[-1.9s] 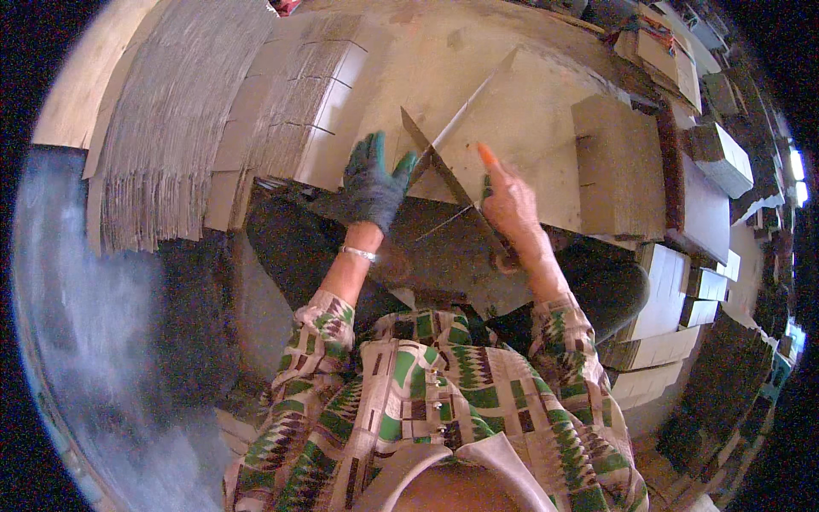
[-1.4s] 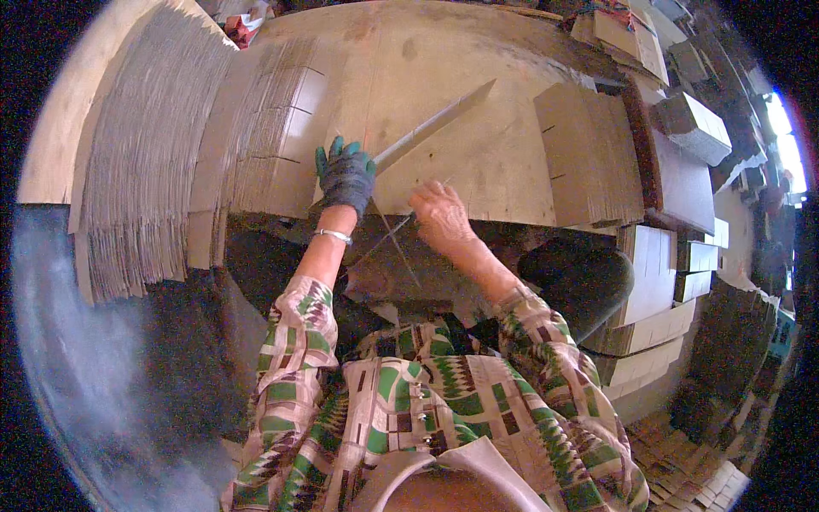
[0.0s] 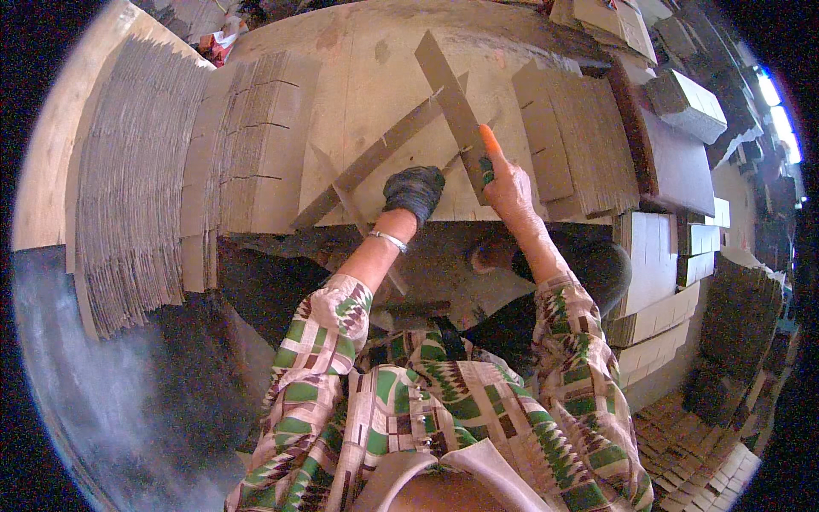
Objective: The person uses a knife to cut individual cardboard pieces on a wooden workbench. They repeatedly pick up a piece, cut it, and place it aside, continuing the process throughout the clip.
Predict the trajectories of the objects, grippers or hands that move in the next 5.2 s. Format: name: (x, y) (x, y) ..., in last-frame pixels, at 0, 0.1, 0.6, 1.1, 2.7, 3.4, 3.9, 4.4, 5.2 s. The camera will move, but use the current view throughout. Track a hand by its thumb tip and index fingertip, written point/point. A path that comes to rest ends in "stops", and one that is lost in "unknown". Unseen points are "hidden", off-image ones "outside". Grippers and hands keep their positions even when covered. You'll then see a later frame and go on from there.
short slotted cardboard strip: (356, 215) (357, 213) (361, 227) (364, 227) (369, 204) (366, 201) (379, 229) (374, 231) hidden
long slotted cardboard strip: (381, 151) (385, 148) (382, 150) (390, 149) (370, 162) (372, 157) (375, 154) (370, 152) (180, 113)
short slotted cardboard strip: (458, 115) (461, 115) (444, 121) (449, 132) (455, 126) (459, 128) (459, 127) (452, 128) hidden
short slotted cardboard strip: (540, 134) (540, 134) (540, 134) (540, 134) (410, 143) (407, 148) (406, 148) (404, 159) hidden
left hand: (439, 178)/(432, 182) (442, 172)/(433, 173) (401, 136)/(396, 138) (407, 133)/(399, 136) (412, 206)/(410, 206) (417, 200)/(409, 200) (376, 161)/(374, 162) (372, 152)/(350, 148) (205, 126)/(198, 114)
right hand: (487, 172)/(489, 125) (485, 173)/(491, 128) (476, 175)/(469, 129) (483, 187)/(466, 141) (452, 207)/(442, 158) (451, 210)/(429, 164) (441, 186)/(420, 146) (446, 174)/(432, 137) (419, 190)/(418, 178)

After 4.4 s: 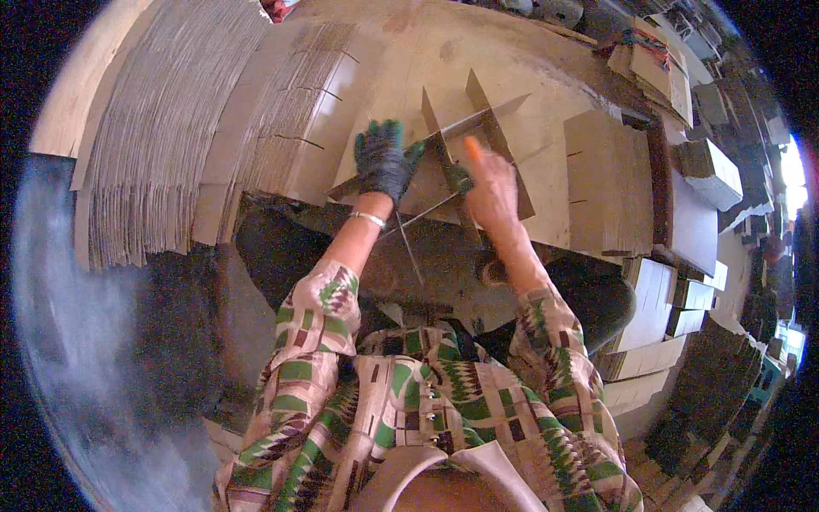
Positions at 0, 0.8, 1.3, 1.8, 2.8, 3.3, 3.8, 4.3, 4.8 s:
long slotted cardboard strip: (429, 141) (241, 47) (241, 112) (235, 130) stops
long slotted cardboard strip: hidden (334, 128) (334, 128) (322, 126) (481, 161) (470, 173) (473, 173) (472, 207) (472, 213)
short slotted cardboard strip: hidden (586, 184) (586, 184) (592, 187) (432, 154) (429, 160) (413, 139) (418, 173) (448, 207)
long slotted cardboard strip: hidden hidden hidden hidden (334, 123) (335, 114) (353, 104) (435, 139) (443, 143)
left hand: (415, 142)/(393, 132) (252, 72)/(248, 58) (256, 134)/(245, 121) (316, 168)/(291, 142) (421, 195)/(421, 191) (363, 165)/(321, 130) (336, 153)/(331, 150) (403, 172)/(395, 172) (427, 157)/(403, 130)
right hand: (482, 181)/(478, 142) (449, 190)/(449, 178) (460, 230)/(456, 212) (609, 225)/(621, 204) (468, 203)/(458, 159) (471, 195)/(472, 151) (449, 186)/(443, 137) (450, 205)/(431, 165) (486, 201)/(484, 163)

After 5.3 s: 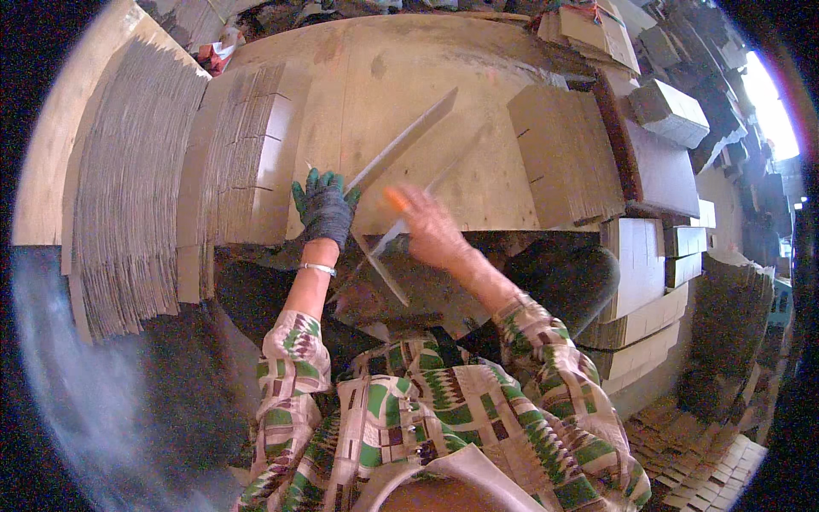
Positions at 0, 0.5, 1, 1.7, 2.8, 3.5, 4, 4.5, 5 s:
long slotted cardboard strip: (404, 220) (409, 194) (403, 201) (400, 214) (411, 203) (407, 210) (418, 204) stops
short slotted cardboard strip: (361, 243) (349, 241) (341, 239) (346, 247) (341, 236) (342, 235) (340, 228) (356, 225) (356, 217)
long slotted cardboard strip: (381, 156) (371, 167) (363, 170) (367, 169) (367, 169) (362, 170) (370, 168) stops
short slotted cardboard strip: (537, 156) (547, 144) (463, 113) (426, 132) (438, 147) (430, 142) (438, 152) (447, 148) (448, 145)
short slotted cardboard strip: hidden hidden hidden hidden hidden (530, 150) (530, 150) (541, 148) (406, 156)
left hand: (357, 191)/(340, 179) (429, 191)/(417, 178) (421, 187)/(416, 186) (388, 150)/(378, 151) (431, 186)/(417, 169) (422, 192)/(417, 196) (421, 211)/(403, 194) (400, 216)/(397, 217) (400, 219)/(399, 218)
right hand: (425, 222)/(403, 191) (577, 175)/(580, 164) (508, 169)/(505, 125) (459, 180)/(448, 140) (466, 171)/(452, 139) (458, 162)/(445, 134) (534, 177)/(545, 142) (566, 178)/(571, 161) (454, 213)/(442, 161)

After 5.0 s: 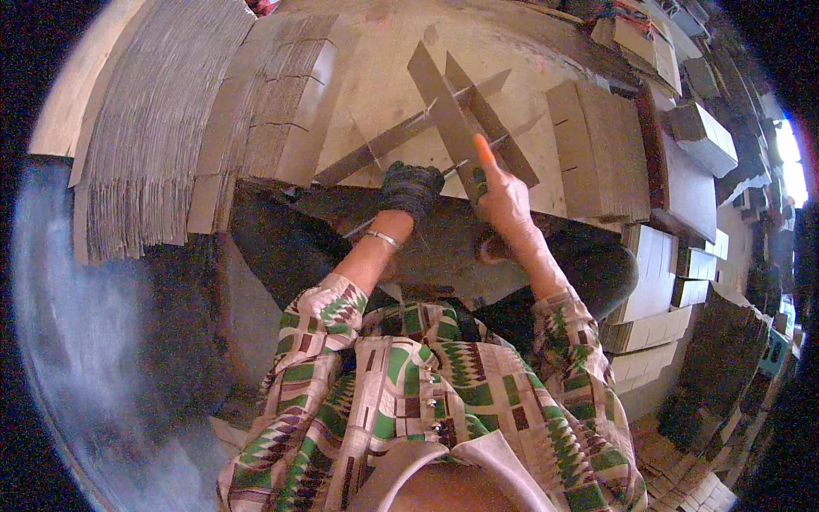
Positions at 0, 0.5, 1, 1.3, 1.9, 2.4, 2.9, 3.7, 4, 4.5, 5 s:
short slotted cardboard strip: (386, 177) (384, 180) (385, 180) (395, 203) (389, 204) hidden hidden hidden hidden hidden hidden
long slotted cardboard strip: (409, 128) (405, 127) (410, 130) (409, 130) (413, 126) (437, 128) (214, 88) (211, 135) stops
short slotted cardboard strip: (450, 122) (433, 126) (434, 128) (433, 131) (434, 146) hidden hidden hidden hidden hidden hidden
long slotted cardboard strip: hidden hidden hidden hidden hidden hidden (308, 121) (309, 123) (324, 89) (438, 153) (442, 167)
short slotted cardboard strip: hidden hidden hidden hidden hidden hidden (572, 154) (586, 158) (578, 129) (409, 126) (419, 133)
left hand: (430, 185)/(428, 185) (431, 182)/(428, 181) (433, 188)/(430, 188) (411, 133)/(404, 130) (404, 130)/(379, 119) (431, 168)/(424, 157) (224, 111)/(215, 99) (297, 167)/(276, 145) (309, 148)/(302, 144) (410, 178)/(410, 176) (375, 192)/(355, 166)
right hand: (487, 188)/(486, 134) (469, 183)/(457, 132) (476, 194)/(460, 141) (473, 196)/(460, 142) (474, 199)/(471, 152) (435, 149)/(429, 142) (444, 204)/(443, 189) (607, 194)/(613, 176) (578, 170)/(587, 145) (455, 186)/(442, 140) (450, 157)/(442, 118)

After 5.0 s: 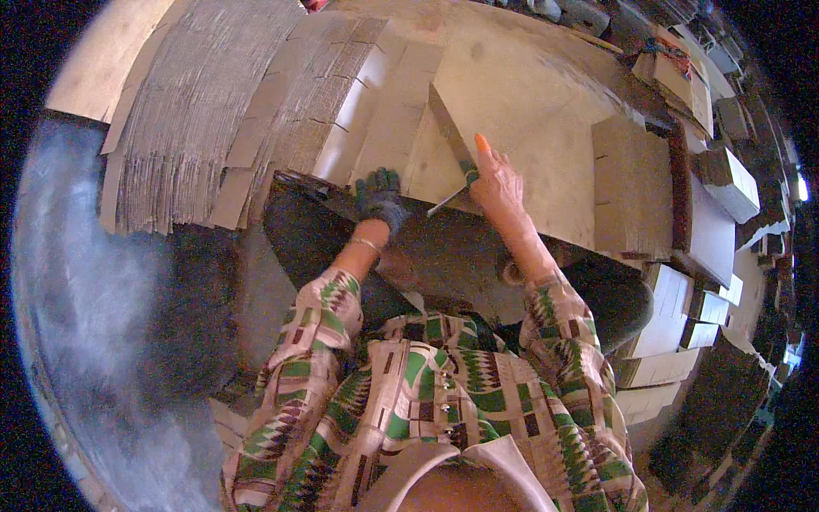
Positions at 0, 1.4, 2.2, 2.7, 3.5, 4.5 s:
long slotted cardboard strip: (476, 183) (511, 175) (454, 211) (474, 177) (477, 182) (469, 201)
short slotted cardboard strip: (458, 147) (442, 159) (428, 213) (416, 198) (400, 196) (400, 216)
long slotted cardboard strip: (394, 128) (449, 137) (475, 129) (472, 144) (443, 145) (445, 147)
short slotted cardboard strip: hidden hidden (609, 183) (607, 178) (539, 115) (520, 134)
left hand: (408, 199)/(390, 170) (410, 190)/(412, 177) (433, 152)/(423, 144) (490, 168)/(474, 138) (499, 170)/(492, 173) (469, 130)/(463, 132)
right hand: (486, 174)/(482, 135) (473, 206)/(458, 161) (474, 218)/(463, 190) (622, 208)/(633, 200) (551, 177)/(564, 131) (533, 191)/(539, 150)

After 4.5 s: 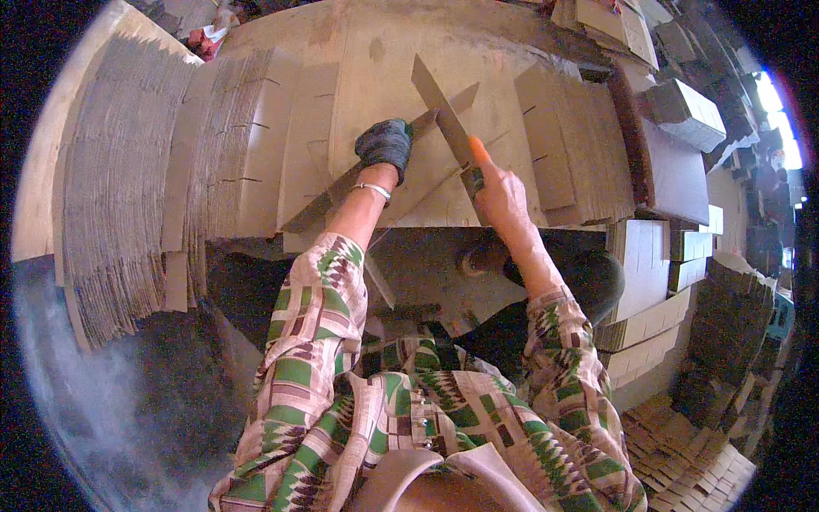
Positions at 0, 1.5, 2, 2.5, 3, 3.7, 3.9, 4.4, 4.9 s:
long slotted cardboard strip: (420, 202) (437, 190) (430, 193) (431, 189) (431, 187) (426, 189) (435, 187) (428, 201) hidden
short slotted cardboard strip: (356, 233) (354, 217) (361, 221) (377, 208) (375, 212) (369, 208) (371, 206) (378, 229) hidden
long slotted cardboard strip: (381, 156) (388, 152) (390, 150) (388, 153) (387, 152) (385, 149) (392, 149) (396, 151) (431, 156)
short slotted cardboard strip: (450, 128) (457, 143) (461, 141) (470, 138) (467, 137) (464, 136) (468, 137) (467, 138) (468, 151)
short slotted cardboard strip: hidden (551, 139) (568, 120) (431, 139) (421, 142) (408, 153) (414, 150) (415, 171) (434, 194)
left hand: (403, 132)/(398, 135) (452, 195)/(434, 174) (416, 208)/(410, 206) (426, 202)/(418, 204) (427, 199)/(421, 199) (430, 197)/(423, 197) (427, 189)/(419, 182) (382, 165)/(379, 166) (416, 185)/(398, 174)
right hand: (478, 180)/(475, 138) (507, 161)/(505, 121) (583, 161)/(592, 152) (474, 220)/(474, 164) (468, 223)/(456, 165) (450, 215)/(437, 170) (459, 220)/(445, 175) (457, 229)/(437, 182) (472, 193)/(474, 174)

